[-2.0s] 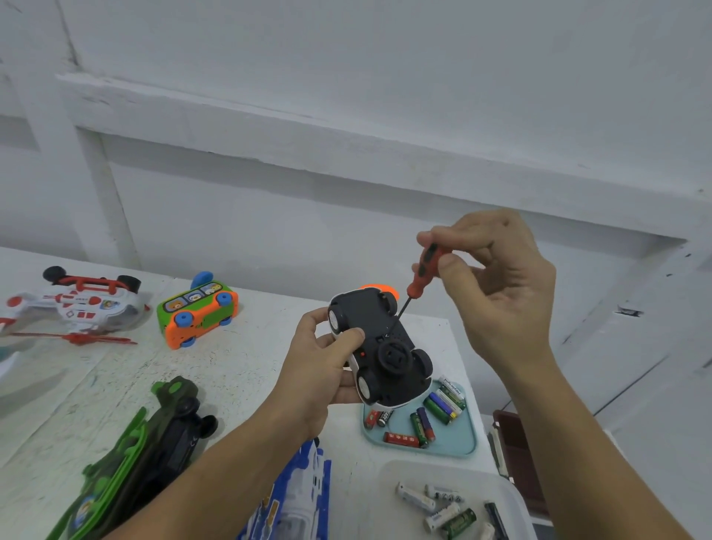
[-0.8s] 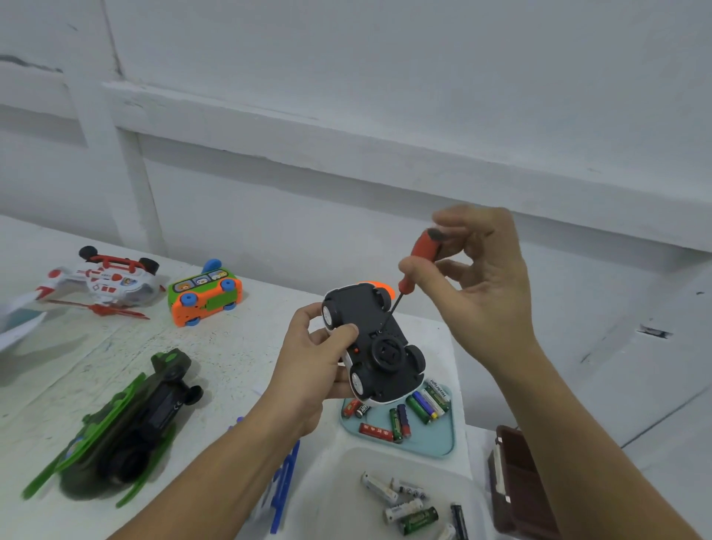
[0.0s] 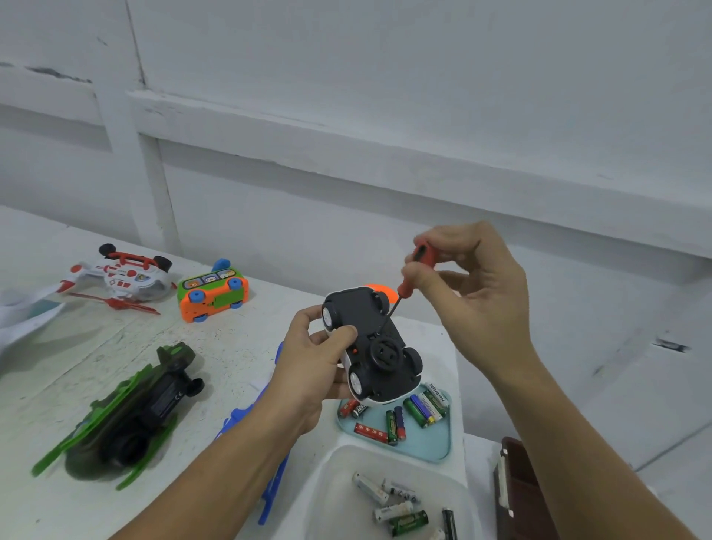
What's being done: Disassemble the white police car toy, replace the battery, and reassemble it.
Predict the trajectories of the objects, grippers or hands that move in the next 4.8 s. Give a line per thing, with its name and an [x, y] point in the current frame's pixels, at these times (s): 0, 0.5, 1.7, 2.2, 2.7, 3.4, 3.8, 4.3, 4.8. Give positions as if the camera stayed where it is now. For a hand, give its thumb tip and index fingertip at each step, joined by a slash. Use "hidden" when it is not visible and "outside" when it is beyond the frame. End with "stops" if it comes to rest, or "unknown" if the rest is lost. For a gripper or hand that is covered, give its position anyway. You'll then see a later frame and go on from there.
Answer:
white police car toy: [370, 345] [374, 342] [363, 341] [370, 324] [354, 284] [309, 259] [306, 286] [302, 315] [298, 313]
red-handled screwdriver: [411, 281] [437, 264] [435, 371] [420, 364] stops
left hand: [354, 329]/[340, 307] [357, 327]/[343, 305] [354, 326]/[341, 307] [359, 307]/[349, 287] [333, 273]/[337, 243] [286, 242]/[285, 218] [294, 270]/[295, 251] [292, 294]/[292, 281] [279, 281]/[280, 264]
right hand: [405, 265]/[428, 244] [424, 262]/[464, 229] [438, 371]/[438, 364] [420, 295]/[415, 292] [342, 284]/[358, 269] [322, 262]/[310, 250] [307, 285]/[303, 283] [302, 307]/[307, 314] [302, 303]/[319, 304]

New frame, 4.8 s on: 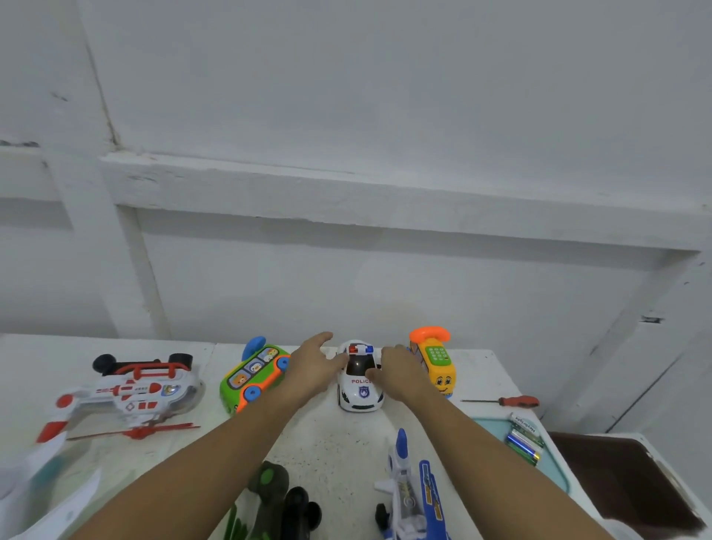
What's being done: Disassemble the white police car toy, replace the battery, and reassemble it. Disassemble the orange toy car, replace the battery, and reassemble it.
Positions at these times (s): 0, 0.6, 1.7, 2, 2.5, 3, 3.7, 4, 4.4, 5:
red-handled screwdriver: [508, 401] [508, 401] [508, 401] [508, 401] [518, 402] [608, 349] [671, 404] [673, 405] [689, 406] [693, 409]
orange and green toy car with blue wheels: [255, 377] [268, 370] [459, 306] [493, 347] [516, 387] [523, 422] [519, 431] [518, 430] [527, 426] [531, 426]
green battery cover: hidden hidden [485, 290] [515, 330] [544, 373] [547, 409] [540, 419] [538, 416] [547, 414] [551, 413]
left hand: [344, 351]/[330, 329] [266, 380]/[251, 358] [471, 324]/[444, 278] [514, 365]/[496, 320] [550, 411]/[537, 361] [557, 451]/[527, 394] [555, 455]/[511, 407] [554, 453]/[507, 407] [561, 447]/[521, 402] [570, 447]/[516, 399]
right hand: [368, 368]/[380, 362] [280, 382]/[285, 355] [478, 288]/[474, 256] [535, 343]/[512, 307] [524, 406]/[522, 397] [608, 330]/[618, 330] [633, 403]/[678, 363] [637, 402]/[677, 363] [642, 399]/[702, 368] [650, 401]/[709, 368]

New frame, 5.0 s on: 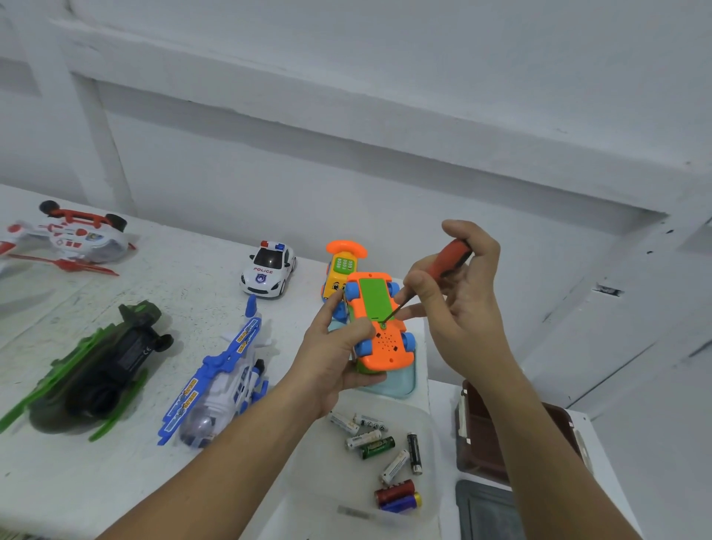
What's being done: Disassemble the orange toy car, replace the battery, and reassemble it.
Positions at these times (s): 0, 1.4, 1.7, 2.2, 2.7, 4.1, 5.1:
red-handled screwdriver: [432, 273] [412, 258] [408, 251] [402, 242] [428, 246] [440, 284] [435, 235]
orange and green toy car with blue wheels: [378, 322] [383, 312] [383, 308] [380, 304] [375, 301] [375, 292] [375, 286]
green battery cover: [376, 299] [380, 291] [378, 287] [376, 283] [370, 278] [369, 272] [372, 264]
left hand: [375, 327]/[354, 286] [378, 317]/[357, 277] [378, 315]/[358, 275] [375, 309]/[362, 268] [371, 295]/[361, 269] [371, 285]/[363, 269] [371, 288]/[346, 246]
right hand: [415, 272]/[438, 227] [406, 249]/[411, 208] [397, 248]/[400, 215] [397, 242]/[396, 197] [410, 260]/[453, 197] [420, 273]/[455, 272] [415, 251]/[459, 196]

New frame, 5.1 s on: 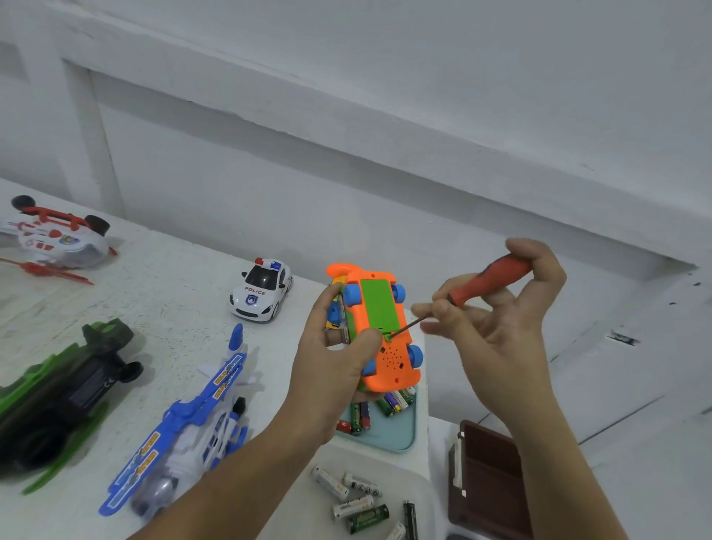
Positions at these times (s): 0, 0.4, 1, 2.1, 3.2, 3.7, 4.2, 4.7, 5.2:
red-handled screwdriver: [465, 292] [440, 285] [427, 288] [434, 289] [465, 355] [463, 361] [462, 368] [468, 297] [416, 317]
orange and green toy car with blue wheels: [380, 332] [382, 337] [377, 340] [388, 349] [388, 344] [389, 340] [389, 339] [389, 341] [378, 345]
green battery cover: [379, 305] [381, 312] [374, 315] [387, 324] [384, 316] [386, 312] [386, 309] [390, 314] [389, 322]
left hand: [375, 333]/[351, 281] [376, 338]/[349, 288] [372, 339]/[348, 291] [384, 344]/[365, 303] [383, 333]/[378, 313] [385, 329]/[391, 318] [384, 326]/[391, 316] [384, 331]/[365, 293] [385, 345]/[351, 288]
right hand: [434, 301]/[498, 247] [428, 275]/[452, 221] [443, 274]/[432, 230] [453, 269]/[450, 220] [432, 355]/[454, 344] unknown

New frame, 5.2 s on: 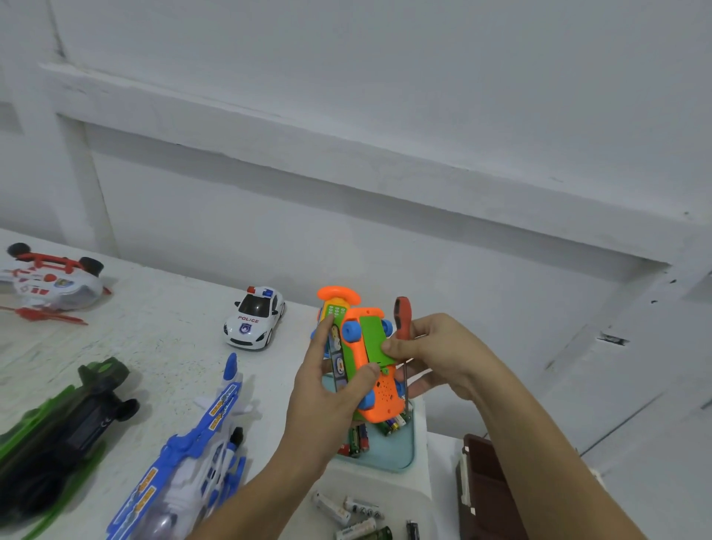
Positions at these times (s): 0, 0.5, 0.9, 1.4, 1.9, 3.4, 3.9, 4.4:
red-handled screwdriver: [403, 334] [426, 341] [419, 366] [447, 313] [448, 397] outside outside outside
orange and green toy car with blue wheels: [368, 364] [346, 370] [350, 379] [348, 425] [323, 481] [318, 508] [329, 514] [329, 504]
green battery cover: [376, 341] [402, 340] [398, 370] stops
green AA battery: hidden [346, 347] [349, 357] [357, 391] [352, 426] outside stops
green AA battery: hidden [335, 349] [336, 360] [343, 393] [336, 427] [333, 442] [343, 446] [343, 437]
left hand: [374, 363]/[338, 310] [348, 369]/[314, 327] [346, 385]/[325, 338] [339, 438]/[323, 362] [313, 494]/[306, 393] [304, 512]/[308, 417] [312, 517]/[314, 430] [314, 502]/[315, 423]
right hand: [380, 349]/[385, 353] [409, 349]/[413, 349] [405, 376]/[416, 379] [441, 303]/[420, 316] [427, 387]/[417, 395] outside outside outside

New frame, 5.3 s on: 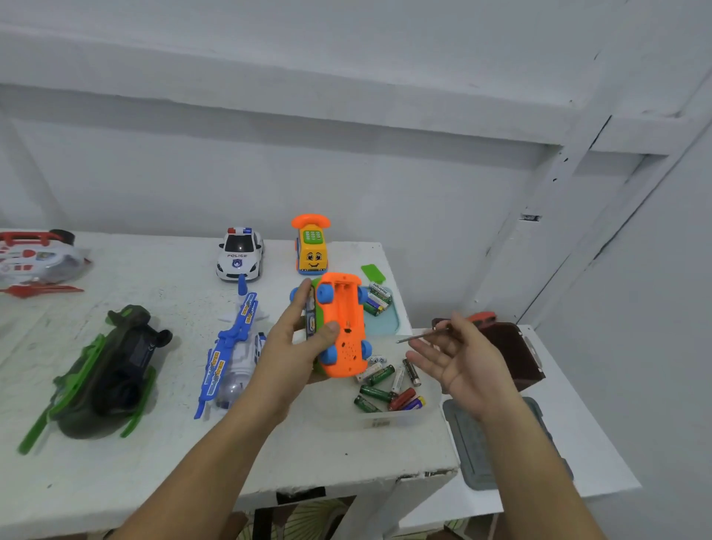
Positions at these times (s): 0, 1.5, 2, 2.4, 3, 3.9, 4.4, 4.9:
red-handled screwdriver: [454, 327] [388, 237] [388, 235] [388, 235] [388, 235] [388, 235] [388, 235] hidden
orange and green toy car with blue wheels: [339, 325] [326, 286] [325, 291] [327, 294] [328, 295] [326, 281] [317, 283] [322, 292]
green AA battery: [370, 308] [370, 308] [370, 308] [361, 307] [330, 277] [315, 266] [306, 267] [310, 275]
green AA battery: hidden [363, 305] hidden hidden hidden hidden hidden [349, 254]
left hand: [335, 323]/[312, 278] [317, 288]/[298, 259] [318, 292]/[295, 262] [321, 296]/[295, 265] [331, 300]/[298, 259] [327, 289]/[294, 253] [313, 285]/[285, 251] [317, 296]/[288, 260]
right hand: [445, 317]/[435, 331] [375, 255]/[377, 257] [369, 284]/[365, 284] [371, 298]/[368, 302] [337, 280]/[334, 278] [371, 255]/[361, 249] [345, 321]/[342, 318] [356, 245]/[362, 239]

